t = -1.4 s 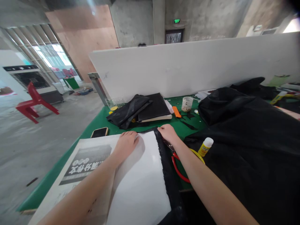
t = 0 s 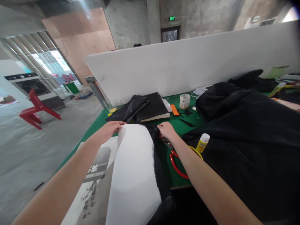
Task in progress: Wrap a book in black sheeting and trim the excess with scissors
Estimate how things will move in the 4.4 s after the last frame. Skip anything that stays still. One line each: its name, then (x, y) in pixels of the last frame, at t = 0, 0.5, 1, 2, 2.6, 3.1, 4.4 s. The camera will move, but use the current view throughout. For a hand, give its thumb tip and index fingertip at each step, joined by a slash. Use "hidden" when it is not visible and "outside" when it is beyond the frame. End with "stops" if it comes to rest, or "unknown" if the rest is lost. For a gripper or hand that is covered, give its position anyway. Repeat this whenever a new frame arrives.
black wrapping sheet: (160, 169) (158, 175) (157, 186) (162, 179) (162, 180) (163, 182) (168, 180)
right hand: (155, 127)/(156, 129) (159, 116)/(162, 115) (169, 197)/(174, 210) (179, 194)/(184, 212) (177, 190)/(180, 208) (165, 179)/(177, 194) (170, 173)/(181, 185)

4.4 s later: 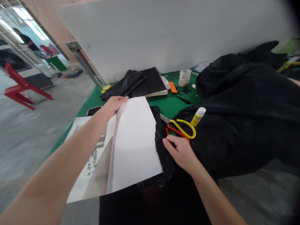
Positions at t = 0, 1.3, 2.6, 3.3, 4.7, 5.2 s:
paperback book with white and blue cover: (114, 148) (110, 154) (110, 154) (110, 154) (107, 153) (76, 158)
black wrapping sheet: (162, 147) (168, 151) (167, 143) (167, 141) (163, 142) (141, 146)
left hand: (128, 98)/(127, 103) (129, 126)/(132, 121) (174, 168)/(174, 182) (174, 167)/(174, 183) (121, 194)/(122, 174) (43, 205)/(5, 207)
right hand: (164, 140)/(174, 149) (191, 165)/(186, 155) (176, 173)/(182, 164) (176, 167)/(183, 181) (168, 168)/(180, 181) (172, 168)/(181, 184)

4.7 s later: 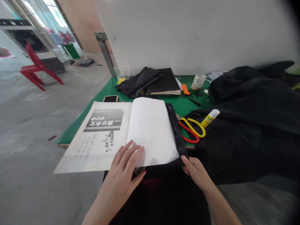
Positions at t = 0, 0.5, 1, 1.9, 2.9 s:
paperback book with white and blue cover: (126, 134) (100, 134) (101, 136) stops
black wrapping sheet: (176, 134) (155, 135) stops
left hand: (141, 168)/(145, 151) (84, 160)/(56, 155) (155, 189)/(159, 192) (186, 161)/(189, 176) (162, 170)/(168, 181)
right hand: (181, 155)/(190, 170) (184, 156)/(191, 173) (180, 153)/(184, 163) (188, 148)/(182, 153) (199, 149)/(196, 156)

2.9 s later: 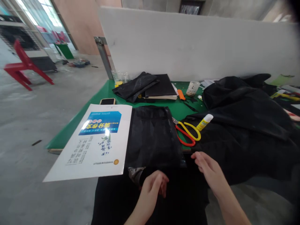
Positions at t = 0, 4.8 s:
black wrapping sheet: (152, 137) (163, 110)
left hand: (161, 173)/(167, 184) (137, 139)/(134, 131)
right hand: (196, 152)/(192, 158) (208, 29)/(202, 35)

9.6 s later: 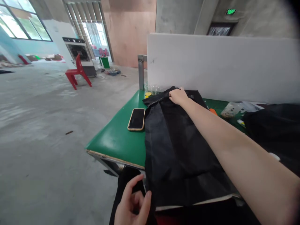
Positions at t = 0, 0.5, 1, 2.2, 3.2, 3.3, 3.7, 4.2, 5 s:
paperback book with white and blue cover: (183, 205) (183, 205) (193, 224) (207, 204) (201, 197) stops
black wrapping sheet: (180, 153) (175, 148) (181, 150) (185, 148) (185, 151) stops
left hand: (148, 188)/(141, 176) (135, 192)/(138, 181) (147, 190)/(161, 177) (145, 190)/(161, 180) (154, 179)/(168, 178) (153, 177)/(167, 176) (149, 165)/(165, 163) (150, 158)/(164, 155) (159, 195)/(168, 186)
right hand: (171, 97)/(171, 95) (177, 190)/(170, 163) (184, 218)/(182, 179) (178, 223)/(169, 210) (171, 218)/(165, 211) (172, 218)/(166, 212) (172, 216)/(165, 212) (170, 216)/(164, 211) outside/(166, 213)

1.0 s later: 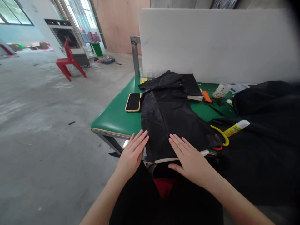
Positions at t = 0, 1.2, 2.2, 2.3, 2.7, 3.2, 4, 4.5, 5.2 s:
paperback book with white and blue cover: (171, 159) (185, 151) stops
left hand: (141, 148)/(151, 137) (140, 148)/(151, 138) (147, 141)/(158, 140) (146, 140)/(157, 139) (144, 133)/(156, 131) (144, 128)/(156, 125) (151, 152)/(158, 146) (149, 151)/(158, 146) (150, 149)/(158, 146)
right hand: (169, 164)/(169, 140) (164, 165)/(157, 158) (159, 162)/(154, 158) (159, 161)/(154, 158) (159, 160)/(154, 158) (158, 161)/(154, 158) (163, 166)/(155, 160) (161, 166)/(154, 160) (162, 167)/(158, 164)

